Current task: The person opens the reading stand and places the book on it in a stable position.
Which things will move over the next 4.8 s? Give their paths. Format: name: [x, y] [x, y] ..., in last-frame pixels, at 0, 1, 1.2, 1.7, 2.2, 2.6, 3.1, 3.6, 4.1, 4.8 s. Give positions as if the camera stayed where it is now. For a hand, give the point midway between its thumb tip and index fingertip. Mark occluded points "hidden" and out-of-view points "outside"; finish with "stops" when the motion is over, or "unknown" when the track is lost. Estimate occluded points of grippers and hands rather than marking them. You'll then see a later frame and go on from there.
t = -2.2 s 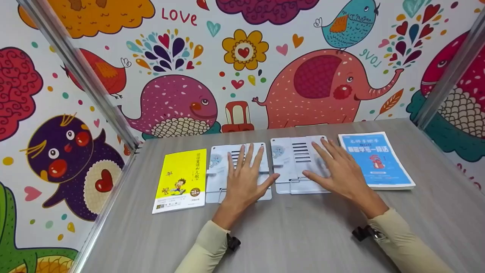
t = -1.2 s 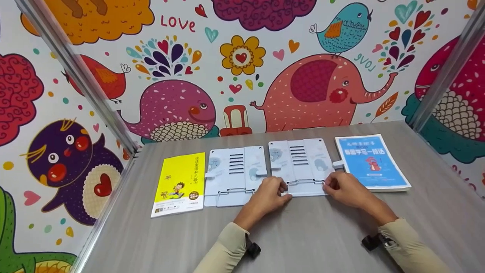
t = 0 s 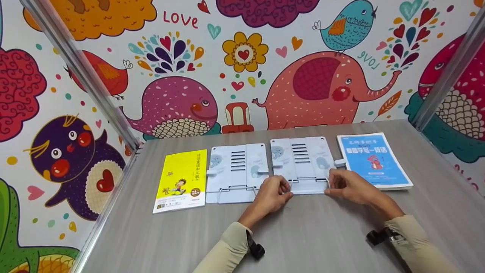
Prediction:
pale blue folding reading stand: [302, 165] [303, 165] [303, 165] [303, 165] [303, 165] [304, 159] [306, 158] stops
left hand: [290, 196] [287, 191] [284, 179] [278, 167] [277, 171] [278, 169] [275, 159] stops
right hand: [327, 194] [330, 175] [342, 157] [331, 164] [329, 166] [335, 159] [339, 157] [341, 158] [342, 158] [344, 165]

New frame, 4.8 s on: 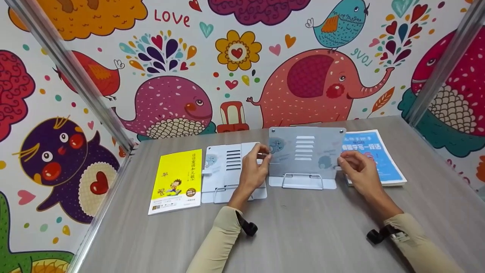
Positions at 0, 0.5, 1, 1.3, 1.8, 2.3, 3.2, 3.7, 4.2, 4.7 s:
pale blue folding reading stand: [305, 157] [302, 160] [299, 164] [298, 163] [295, 165] [294, 170] [294, 171] [294, 171] [292, 165] [294, 161]
left hand: [271, 156] [268, 156] [265, 158] [265, 159] [264, 157] [269, 157] [293, 165] [293, 167] [284, 160] [277, 156]
right hand: [339, 162] [337, 167] [335, 174] [334, 178] [328, 185] [311, 193] [314, 186] stops

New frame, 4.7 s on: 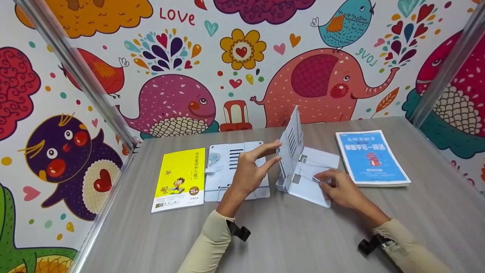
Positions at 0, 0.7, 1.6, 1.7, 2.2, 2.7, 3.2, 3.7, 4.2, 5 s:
pale blue folding reading stand: [298, 161] [305, 163] [308, 161] [307, 161] [307, 161] [307, 161] [307, 161] [311, 159] [314, 155] [312, 151]
left hand: [281, 155] [298, 161] [298, 164] [291, 162] [280, 174] [279, 171] [280, 174] [285, 176] [296, 185] [296, 176]
right hand: [316, 185] [313, 182] [310, 181] [307, 182] [288, 184] [287, 184] [290, 184] [302, 186] [324, 183] [334, 176]

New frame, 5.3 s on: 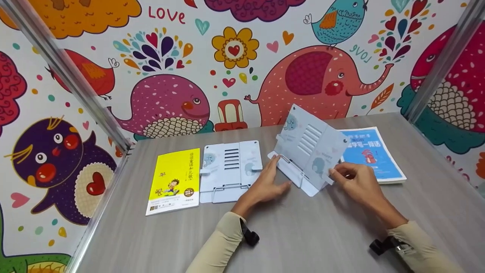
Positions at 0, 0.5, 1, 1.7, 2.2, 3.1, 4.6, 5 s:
left hand: [284, 171] [280, 167] [274, 166] [272, 166] [272, 165] [273, 163] [348, 181] [349, 182]
right hand: [329, 175] [333, 170] [336, 165] [333, 160] [328, 151] [329, 148] [375, 157] [374, 157]

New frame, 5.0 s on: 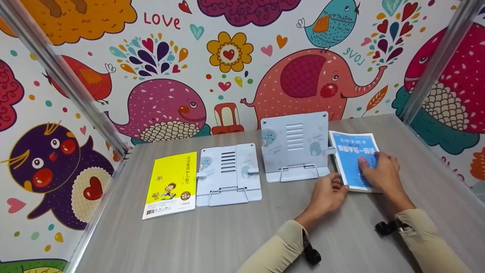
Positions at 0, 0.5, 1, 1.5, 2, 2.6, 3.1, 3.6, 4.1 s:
blue book: [358, 161] [362, 156] [355, 155] [337, 152] [320, 151] [312, 140] [306, 133] [305, 137] [302, 141]
left hand: [345, 183] [347, 184] [334, 188] [315, 185] [297, 177] [284, 155] [279, 150] [279, 155] [277, 156]
right hand: [370, 159] [375, 155] [373, 149] [355, 150] [344, 155] [332, 146] [323, 142] [321, 147] [320, 147]

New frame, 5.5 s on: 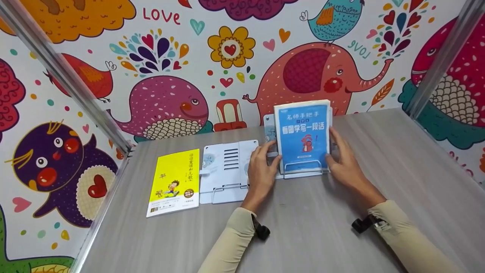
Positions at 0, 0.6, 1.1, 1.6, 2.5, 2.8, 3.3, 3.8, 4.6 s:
left hand: [279, 152] [277, 155] [257, 160] [228, 176] [215, 198] [215, 201] stops
right hand: [327, 144] [329, 142] [319, 144] [287, 160] [250, 199] stops

